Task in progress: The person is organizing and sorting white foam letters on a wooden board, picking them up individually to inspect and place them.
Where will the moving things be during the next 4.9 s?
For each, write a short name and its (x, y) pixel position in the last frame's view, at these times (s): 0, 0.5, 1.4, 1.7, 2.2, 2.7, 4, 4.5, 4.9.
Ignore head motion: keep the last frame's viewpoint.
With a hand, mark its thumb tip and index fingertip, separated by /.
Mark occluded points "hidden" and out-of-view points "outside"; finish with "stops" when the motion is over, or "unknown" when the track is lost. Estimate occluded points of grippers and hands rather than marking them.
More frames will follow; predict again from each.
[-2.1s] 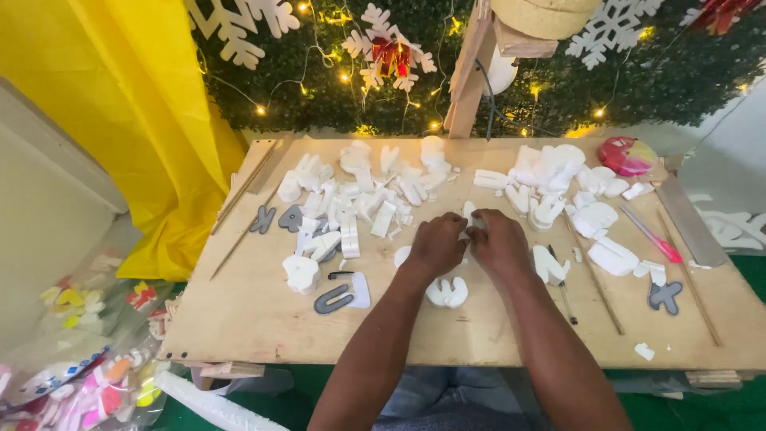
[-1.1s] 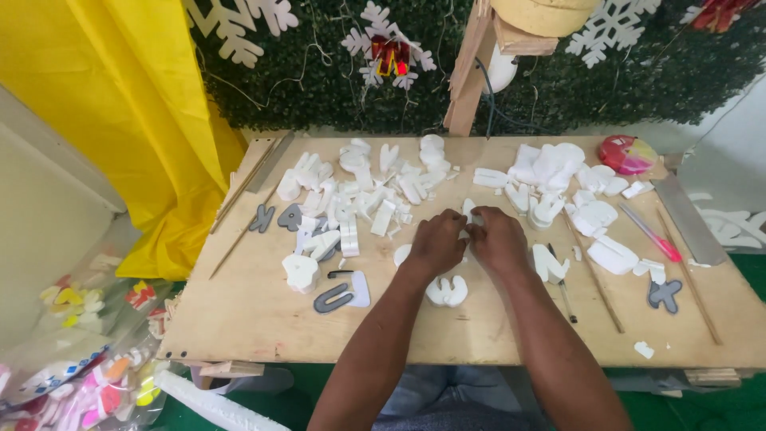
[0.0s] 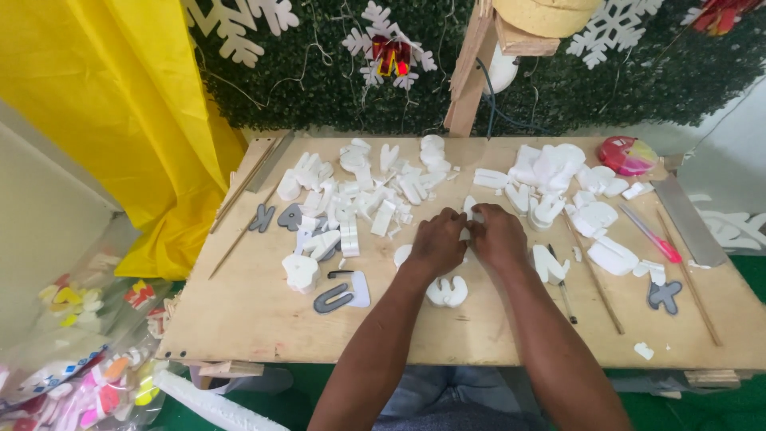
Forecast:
left hand: (463, 243)/(464, 220) (460, 236)/(464, 218) (454, 201)/(453, 200) (450, 201)/(453, 206) (452, 203)/(454, 205) (445, 199)/(448, 198) stops
right hand: (476, 223)/(477, 209) (485, 212)/(487, 201) (459, 230)/(469, 201) (462, 228)/(473, 202) (463, 229)/(472, 204) (466, 227)/(473, 204) (458, 233)/(468, 207) stops

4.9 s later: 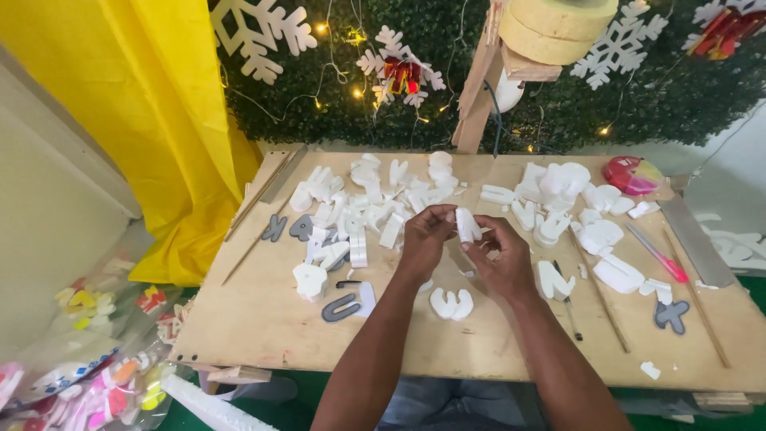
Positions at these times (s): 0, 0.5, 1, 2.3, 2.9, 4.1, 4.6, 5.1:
small white foam letter: (467, 225) (475, 222) (473, 222) (485, 229) stops
left hand: (453, 216)/(458, 209) (466, 228)/(463, 212) (460, 224)/(460, 215) (445, 222)/(451, 213) stops
right hand: (465, 245)/(475, 220) (466, 241)/(482, 218) (469, 240)/(481, 216) (486, 241)/(493, 227) stops

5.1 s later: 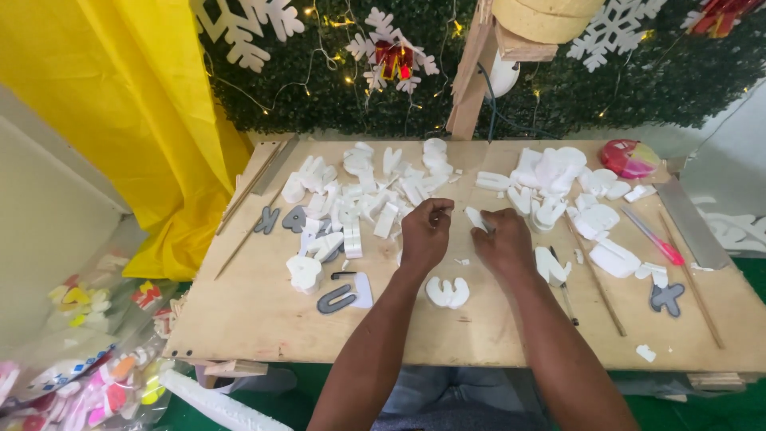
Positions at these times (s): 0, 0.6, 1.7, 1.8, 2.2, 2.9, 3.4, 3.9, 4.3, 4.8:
small white foam letter: (475, 218) (474, 219) (474, 210) (475, 210) (470, 207) (469, 214) (472, 208) (470, 205) (474, 201) (487, 210)
left hand: (443, 215)/(451, 205) (444, 216)/(452, 206) (451, 210)/(458, 191) (457, 216)/(463, 195) (455, 211)/(460, 192) (453, 203)/(453, 201) (460, 212)/(460, 191) (457, 209)/(462, 196) (468, 214)/(465, 196) (471, 218)/(473, 212)
right hand: (477, 229)/(483, 214) (478, 230)/(480, 214) (471, 223)/(482, 203) (470, 224)/(481, 203) (474, 222)/(475, 202) (463, 231)/(473, 205) (463, 227)/(478, 201) (473, 223)/(481, 201) (477, 220)/(484, 200) (508, 210)/(506, 192)

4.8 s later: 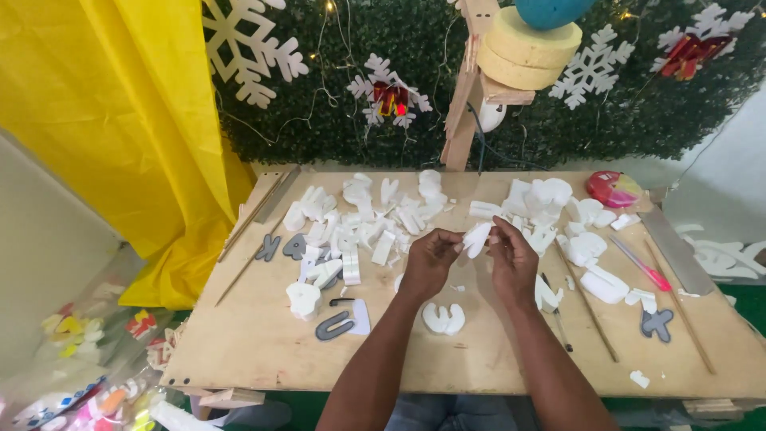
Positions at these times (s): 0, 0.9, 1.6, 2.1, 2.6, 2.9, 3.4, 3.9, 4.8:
small white foam letter: (476, 238) (469, 237) (464, 235) (461, 234) (457, 237) (458, 241) (461, 255) (458, 253) (458, 249)
left hand: (462, 246)/(463, 240) (457, 240)/(451, 229) (450, 241)/(452, 222) (444, 238)/(445, 221) (440, 232)/(441, 225) (438, 242)/(444, 230) (445, 258)/(452, 247) (448, 266)/(451, 256) (449, 264)/(451, 255)
right hand: (496, 238)/(494, 221) (490, 242)/(487, 225) (481, 242)/(481, 236) (473, 247)/(473, 235) (462, 256)/(470, 243) (461, 261)/(469, 241) (457, 270)/(474, 255) (460, 269)/(469, 254) (461, 261)/(467, 248)

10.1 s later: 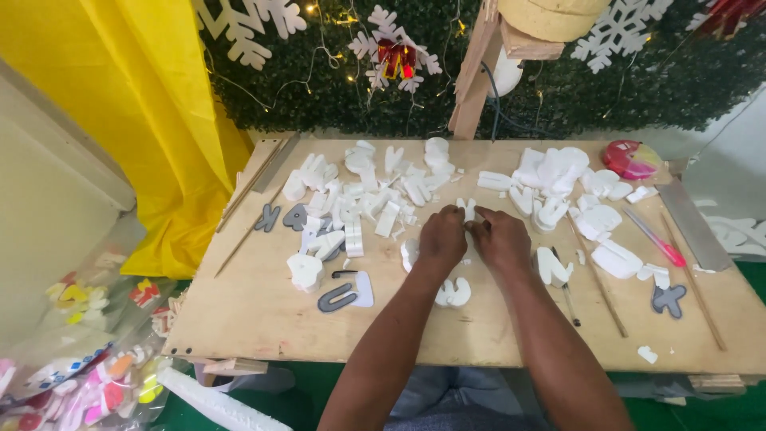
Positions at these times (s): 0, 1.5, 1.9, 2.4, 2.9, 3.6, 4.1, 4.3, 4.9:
left hand: (457, 229)/(460, 219) (458, 228)/(461, 215) (458, 229)/(461, 216) (456, 231)/(461, 216) (456, 231)/(461, 216) (458, 231)/(461, 219) (456, 239)/(464, 227) (459, 240)/(461, 232) (453, 208)/(447, 198)
right hand: (475, 223)/(477, 211) (475, 222)/(476, 210) (475, 222)/(477, 210) (477, 221)/(477, 211) (476, 222)/(477, 211) (476, 223)/(478, 211) (475, 233)/(478, 222) stops

